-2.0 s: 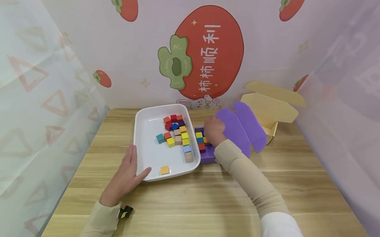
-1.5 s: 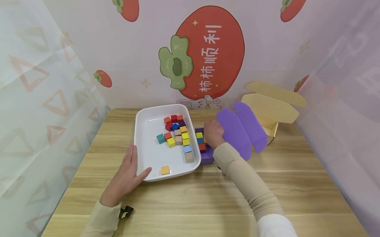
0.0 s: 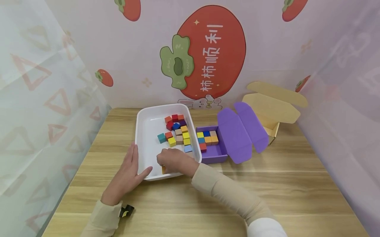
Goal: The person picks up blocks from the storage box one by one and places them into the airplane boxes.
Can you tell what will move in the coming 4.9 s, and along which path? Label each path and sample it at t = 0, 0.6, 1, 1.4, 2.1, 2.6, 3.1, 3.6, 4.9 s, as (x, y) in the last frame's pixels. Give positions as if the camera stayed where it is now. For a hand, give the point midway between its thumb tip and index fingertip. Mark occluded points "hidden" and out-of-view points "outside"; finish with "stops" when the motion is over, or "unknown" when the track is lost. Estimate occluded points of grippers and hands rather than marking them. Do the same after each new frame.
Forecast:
orange block: (164, 169) (177, 152) (204, 139) (211, 143) stops
right hand: (161, 171) (175, 155) (206, 140) (212, 144) (210, 143) (195, 145) (184, 154) (186, 152) (213, 141)

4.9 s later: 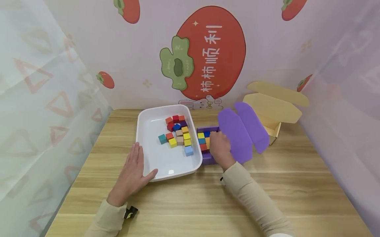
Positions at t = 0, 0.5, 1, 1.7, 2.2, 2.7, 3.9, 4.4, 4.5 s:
light blue block: (189, 151) (189, 151) (189, 151) (189, 145) (190, 141) (207, 149) (204, 153) stops
right hand: (213, 142) (210, 147) (205, 142) (183, 151) (191, 144) (207, 150) (201, 149) (174, 140) (171, 138)

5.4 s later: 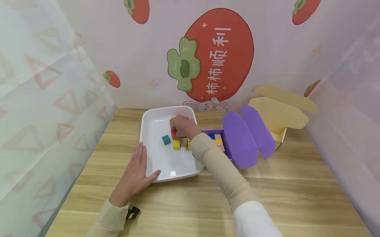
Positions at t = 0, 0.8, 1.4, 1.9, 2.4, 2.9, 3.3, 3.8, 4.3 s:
red-orange block: (174, 134) (214, 142) (215, 153) (213, 154) (216, 156) stops
teal block: (166, 140) (166, 140) (166, 140) (166, 140) (166, 140) (166, 140) (165, 140) (167, 136) (195, 136)
right hand: (175, 135) (213, 145) (216, 156) (216, 155) (201, 146) (166, 137) (163, 139) (166, 138) (194, 140)

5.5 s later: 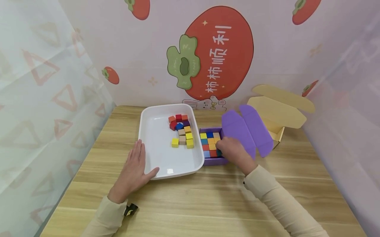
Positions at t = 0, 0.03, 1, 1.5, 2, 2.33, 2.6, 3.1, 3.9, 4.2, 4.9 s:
purple cardboard box: (233, 134) (233, 134) (233, 134) (233, 134) (233, 136) (229, 129) (226, 122) (221, 113) (219, 108) stops
teal block: (219, 153) (219, 153) (244, 121) stops
right hand: (221, 152) (222, 152) (219, 154) (222, 163) (224, 155) (228, 145) (231, 137) (224, 127) (239, 125) (266, 131) (281, 135)

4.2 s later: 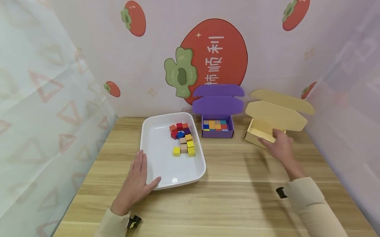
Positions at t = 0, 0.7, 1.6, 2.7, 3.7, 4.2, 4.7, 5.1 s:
tan cardboard box: (273, 122) (272, 123) (270, 126) (254, 145) (242, 145) (232, 149) (225, 147) (225, 147)
right hand: (266, 134) (282, 138) (279, 142) (257, 163) (246, 161) (236, 166) (239, 190) (208, 189)

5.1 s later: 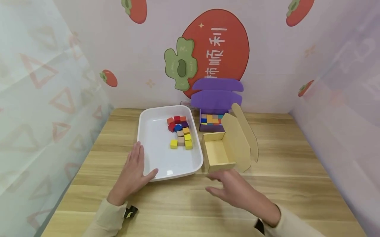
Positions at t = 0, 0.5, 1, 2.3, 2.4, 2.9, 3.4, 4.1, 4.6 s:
yellow block: (174, 144) (174, 144) (174, 145) (206, 137) (206, 138) stops
right hand: (206, 183) (174, 144) (171, 141) (209, 131) (210, 134) (210, 142) (211, 143) (203, 140) (185, 142)

